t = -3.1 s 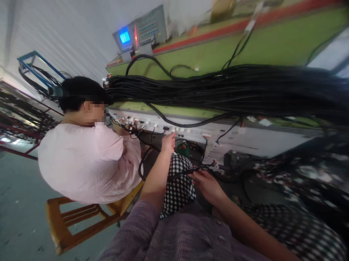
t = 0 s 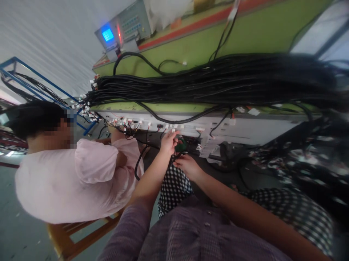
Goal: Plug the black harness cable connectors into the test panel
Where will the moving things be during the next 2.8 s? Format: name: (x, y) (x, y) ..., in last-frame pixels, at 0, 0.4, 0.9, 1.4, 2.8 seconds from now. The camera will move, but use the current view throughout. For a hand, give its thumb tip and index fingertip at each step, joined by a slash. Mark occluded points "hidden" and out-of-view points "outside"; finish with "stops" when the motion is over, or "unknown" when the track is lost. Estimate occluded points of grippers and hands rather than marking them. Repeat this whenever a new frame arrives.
black harness cable with white connectors: (174, 157) (172, 154) (173, 154) (173, 155) (180, 152)
right hand: (175, 161)/(175, 158) (173, 158)/(173, 156) (173, 158)/(174, 156) (173, 158)/(174, 156) (194, 151)/(194, 152)

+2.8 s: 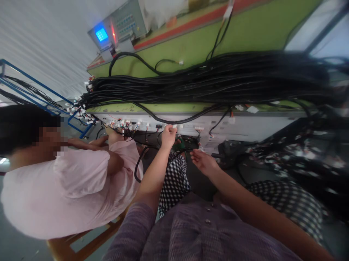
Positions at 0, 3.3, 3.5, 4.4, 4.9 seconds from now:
black harness cable with white connectors: (180, 152) (178, 145) (179, 146) (194, 156) (192, 152)
left hand: (175, 129)/(173, 127) (174, 136)/(178, 133) (174, 137)/(178, 132) (192, 157)/(194, 152) (190, 158)/(188, 147)

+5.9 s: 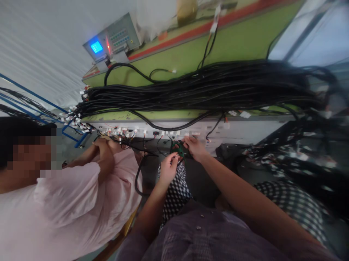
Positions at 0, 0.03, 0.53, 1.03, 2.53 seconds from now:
left hand: (176, 157)/(177, 154) (176, 157)/(177, 154) (177, 158)/(178, 154) (179, 160)/(181, 156) (181, 165)/(185, 162)
right hand: (183, 136)/(183, 142) (183, 136)/(183, 141) (185, 134)/(183, 139) (189, 148)/(186, 143) (187, 162)/(184, 163)

